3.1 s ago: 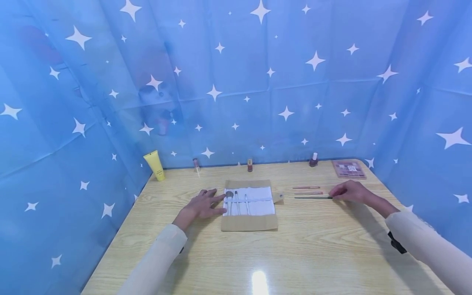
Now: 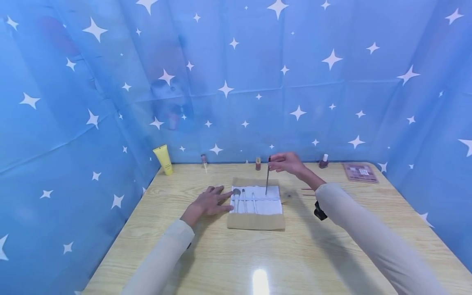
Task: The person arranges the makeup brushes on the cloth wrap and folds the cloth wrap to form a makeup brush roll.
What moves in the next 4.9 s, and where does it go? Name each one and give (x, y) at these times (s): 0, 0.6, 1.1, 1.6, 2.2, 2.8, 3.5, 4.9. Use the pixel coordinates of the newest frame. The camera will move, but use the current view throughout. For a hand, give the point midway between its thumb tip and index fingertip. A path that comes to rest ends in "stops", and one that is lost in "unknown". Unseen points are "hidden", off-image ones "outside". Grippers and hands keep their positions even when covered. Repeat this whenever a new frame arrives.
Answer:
dark green thin makeup brush: (268, 175) (264, 182) (263, 194) (263, 200) stops
right hand: (275, 162) (271, 168) (268, 179) (267, 190) (269, 195) (275, 193) (299, 184) (333, 196)

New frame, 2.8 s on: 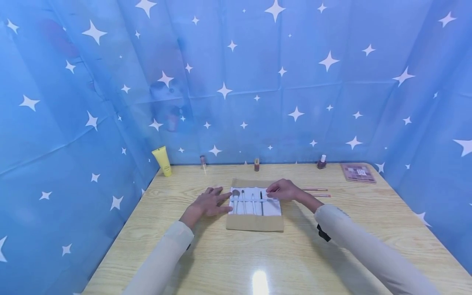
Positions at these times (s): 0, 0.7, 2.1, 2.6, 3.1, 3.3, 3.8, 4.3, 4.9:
light pink thin makeup brush: (319, 196) (319, 196) (316, 196) (316, 196) (315, 192) (313, 191) (299, 181) (287, 181) (275, 183)
right hand: (274, 194) (297, 185) (331, 196) (332, 199) (329, 191) (325, 188) (310, 176) (295, 173) (282, 174)

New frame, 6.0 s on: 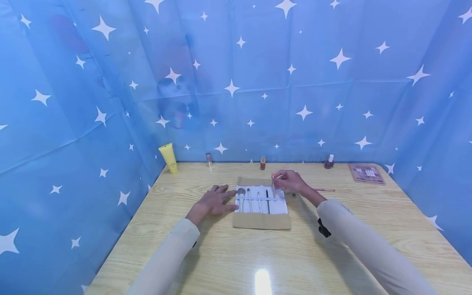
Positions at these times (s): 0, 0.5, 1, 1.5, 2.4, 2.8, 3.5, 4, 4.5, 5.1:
light pink thin makeup brush: (274, 188) (275, 197) (276, 202) stops
right hand: (279, 180) (279, 187) (281, 191) (282, 195) (287, 195) (294, 194) (318, 197) (339, 192) stops

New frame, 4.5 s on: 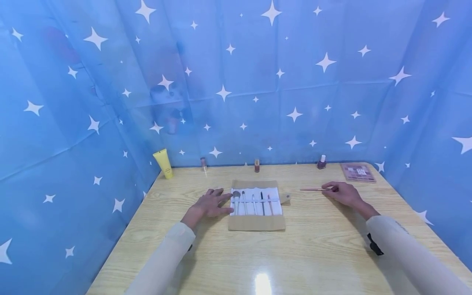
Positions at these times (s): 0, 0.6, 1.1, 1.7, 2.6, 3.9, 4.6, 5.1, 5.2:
rose pink thin makeup brush: (315, 189) (315, 191) (308, 183) (299, 178) (286, 180) (270, 185) (269, 198) (270, 203) (270, 203)
right hand: (329, 190) (329, 192) (325, 182) (315, 172) (297, 168) (280, 176) (279, 189) (281, 195) (281, 196)

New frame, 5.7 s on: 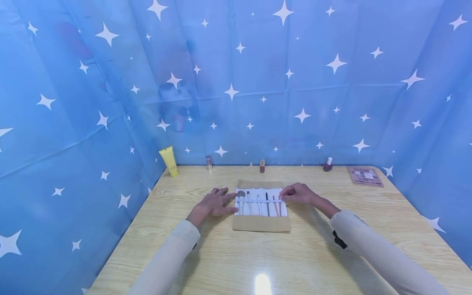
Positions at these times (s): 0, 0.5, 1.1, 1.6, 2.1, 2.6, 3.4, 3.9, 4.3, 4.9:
beige cloth brush wrap with white lining: (261, 206) (261, 206) (262, 206) (260, 205) (263, 206) (267, 209) stops
right hand: (287, 197) (291, 195) (288, 203) (284, 223) (294, 213) (298, 205) (295, 234) (295, 220) (291, 212) (290, 222)

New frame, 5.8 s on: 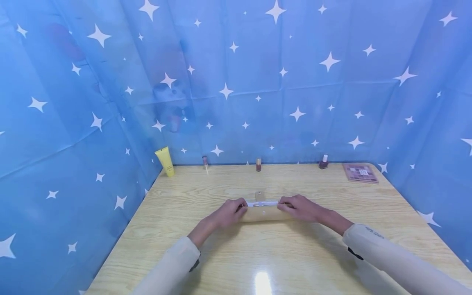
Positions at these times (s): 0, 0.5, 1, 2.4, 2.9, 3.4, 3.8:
left hand: (253, 210) (252, 207) (257, 213) (266, 195) (268, 202) (267, 205) (268, 209)
right hand: (286, 209) (284, 205) (282, 203) (270, 210) stops

